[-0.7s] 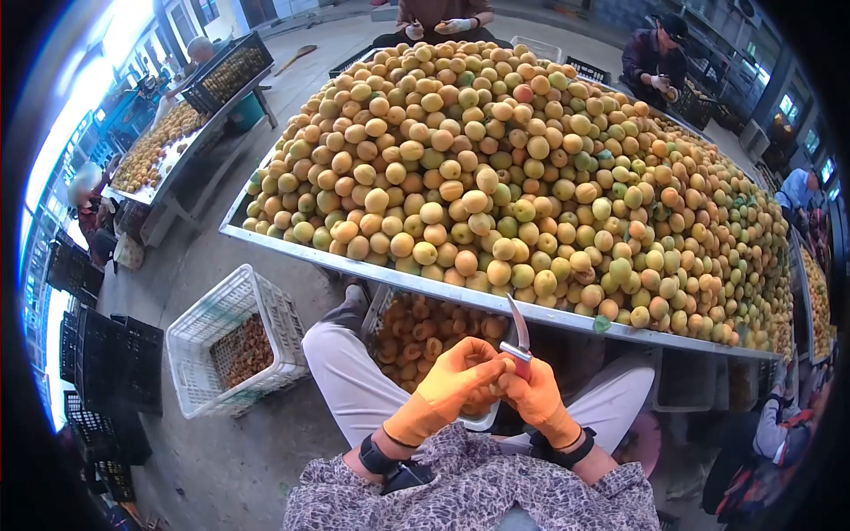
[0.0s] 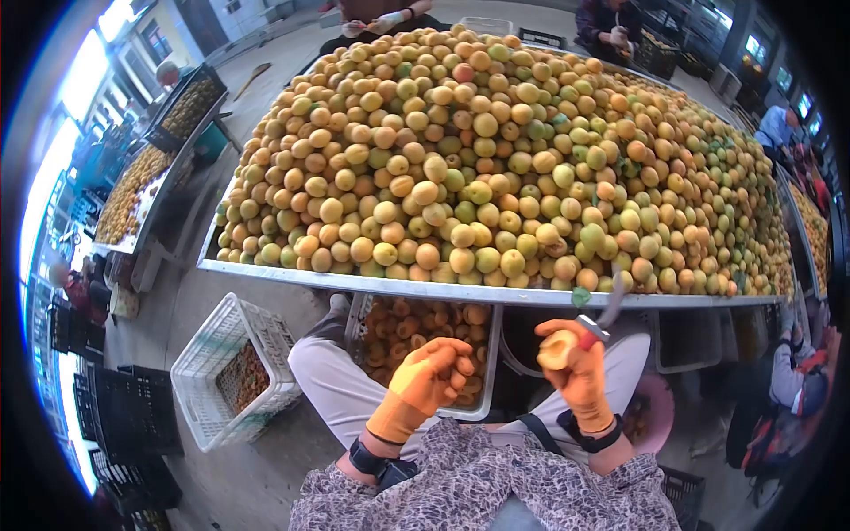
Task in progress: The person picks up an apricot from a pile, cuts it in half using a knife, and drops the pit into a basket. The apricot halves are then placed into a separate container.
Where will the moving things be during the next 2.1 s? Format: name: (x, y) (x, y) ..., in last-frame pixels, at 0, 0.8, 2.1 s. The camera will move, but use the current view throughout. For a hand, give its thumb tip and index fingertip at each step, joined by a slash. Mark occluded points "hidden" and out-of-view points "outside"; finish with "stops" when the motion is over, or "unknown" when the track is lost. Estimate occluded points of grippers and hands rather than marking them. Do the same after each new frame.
curved knife with red handle: (599, 324) (659, 348) (584, 295)
cut apricot half: (556, 350) (612, 348) hidden
left hand: (451, 349)/(467, 349) (490, 314)/(519, 309) (437, 158)/(423, 137)
right hand: (565, 350)/(541, 329) (622, 353)/(606, 322) (574, 313)/(567, 300)

